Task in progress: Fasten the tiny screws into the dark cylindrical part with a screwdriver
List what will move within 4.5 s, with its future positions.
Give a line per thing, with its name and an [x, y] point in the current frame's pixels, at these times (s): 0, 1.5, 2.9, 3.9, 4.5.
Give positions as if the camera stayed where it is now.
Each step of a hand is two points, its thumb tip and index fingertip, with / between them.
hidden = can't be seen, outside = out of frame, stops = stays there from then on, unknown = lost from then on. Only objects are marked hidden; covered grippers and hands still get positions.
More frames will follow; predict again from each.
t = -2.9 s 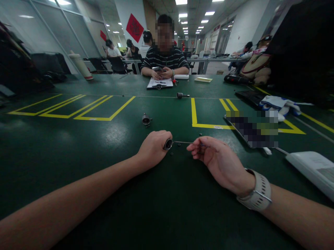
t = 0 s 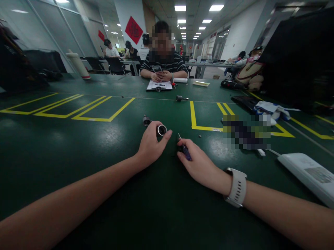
dark cylindrical metal housing: [161, 131] [163, 147] [177, 158] [178, 161] [174, 164]
purple-handled screwdriver: [185, 149] [200, 177] [221, 164] [212, 200] [209, 203]
left hand: [170, 132]/[164, 130] [175, 152]/[173, 142] [178, 169]/[183, 150] [182, 169]/[182, 154] [178, 166]/[181, 155]
right hand: [178, 153]/[175, 146] [198, 184]/[184, 178] [213, 153]/[213, 171] [198, 197]/[194, 195] [198, 201]/[193, 199]

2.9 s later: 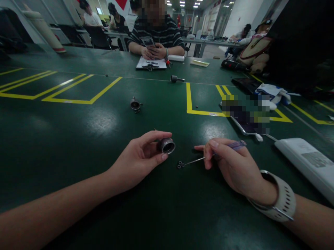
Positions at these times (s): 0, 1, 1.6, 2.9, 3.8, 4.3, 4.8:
dark cylindrical metal housing: [166, 146] [167, 149] [163, 153] [165, 142] [164, 151] stops
purple-handled screwdriver: [218, 152] [205, 193] [202, 198] [219, 198] [204, 201] [197, 205] [198, 206]
tiny dark ring-shaped fastener: [180, 163] [180, 163] [180, 163] [176, 149] hidden hidden hidden
left hand: [167, 158]/[174, 137] [171, 158]/[173, 141] [167, 154]/[171, 142] [170, 151]/[168, 133] [170, 153]/[171, 142] stops
right hand: [210, 140]/[208, 160] [189, 190]/[184, 188] [189, 196]/[182, 193] [203, 191]/[197, 195] [189, 195]/[184, 196] [184, 191]/[181, 197] [184, 194]/[179, 195]

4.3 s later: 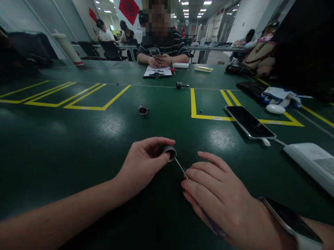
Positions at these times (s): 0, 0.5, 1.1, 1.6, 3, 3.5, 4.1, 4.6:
dark cylindrical metal housing: [169, 153] [170, 154] [166, 141] [165, 137] [172, 157] [168, 150] [173, 121] [173, 128]
purple-handled screwdriver: [201, 204] [202, 205] [226, 164] [228, 185] [206, 208] [214, 198] [213, 137] [202, 147]
tiny dark ring-shaped fastener: [185, 176] [185, 176] [185, 176] [187, 169] hidden hidden hidden hidden
left hand: [174, 155]/[175, 144] [174, 155]/[176, 143] [173, 151]/[169, 132] [167, 138]/[168, 128] [176, 157]/[177, 150] [175, 150]/[175, 143] [178, 128]/[175, 119] [184, 131]/[177, 129]
right hand: [189, 190]/[186, 196] [189, 193]/[184, 194] [213, 153]/[209, 174] [204, 172]/[206, 192] [191, 193]/[188, 195] [199, 191]/[192, 193] [200, 134]/[198, 131] [193, 148]/[187, 146]

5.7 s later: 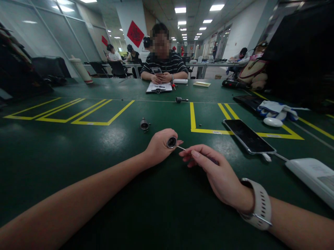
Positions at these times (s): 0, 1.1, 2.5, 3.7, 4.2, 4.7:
purple-handled screwdriver: [201, 156] [191, 150] [186, 149] [198, 152] [197, 157] [200, 154]
left hand: [182, 142]/[174, 144] [182, 143]/[174, 144] [183, 146]/[175, 147] [182, 147]/[175, 147] stops
right hand: [193, 153]/[184, 153] [194, 148]/[186, 151] [196, 148]/[187, 151] [200, 148]/[195, 152] [198, 149]/[194, 158] [201, 147]/[196, 155]

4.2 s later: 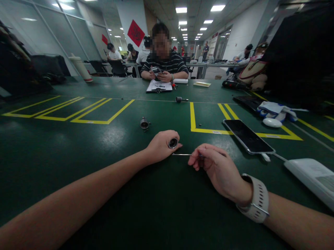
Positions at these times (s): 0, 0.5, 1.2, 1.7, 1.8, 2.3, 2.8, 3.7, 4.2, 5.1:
dark cylindrical metal housing: [173, 143] [173, 145] [174, 145] [174, 146] [174, 147] [175, 146] [175, 148] stops
purple-handled screwdriver: [197, 156] [200, 153] [200, 156] [201, 157] [201, 156] [203, 155] [190, 149] [196, 153] [196, 151] [191, 150]
tiny dark ring-shaped fastener: hidden hidden hidden hidden hidden hidden hidden [176, 152] [177, 160] [177, 160]
left hand: [181, 146]/[176, 146] [182, 148]/[177, 147] [183, 147]/[177, 147] [178, 145]/[177, 147] [178, 146]/[178, 149] [177, 147]/[177, 149] [179, 148]/[179, 151] stops
right hand: [198, 148]/[194, 157] [201, 146]/[196, 154] [191, 152]/[182, 153] [191, 152]/[183, 155] [192, 150]/[185, 154] [194, 152]/[185, 155] [199, 146]/[192, 151] [202, 147]/[199, 153] [201, 147]/[197, 153] [199, 146]/[192, 153]

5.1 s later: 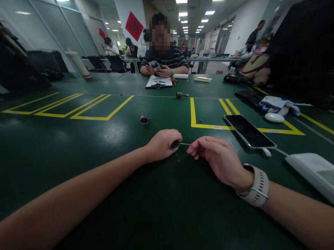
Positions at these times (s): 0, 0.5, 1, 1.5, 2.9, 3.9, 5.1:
dark cylindrical metal housing: [175, 144] [176, 147] [177, 146] [176, 146] [161, 123] [182, 182] [186, 188]
purple-handled screwdriver: [191, 145] [192, 146] [198, 148] [205, 149] [173, 182] [240, 190] outside
left hand: [178, 144]/[178, 147] [178, 145]/[178, 148] [177, 146]/[178, 148] [178, 145]/[179, 147] [169, 125]/[164, 119] [184, 195]/[189, 168] [191, 201]/[193, 176]
right hand: [199, 141]/[192, 148] [199, 142]/[193, 149] [201, 144]/[198, 151] [202, 143]/[201, 153] [166, 185]/[154, 178] [228, 179]/[230, 200] outside/[205, 244]

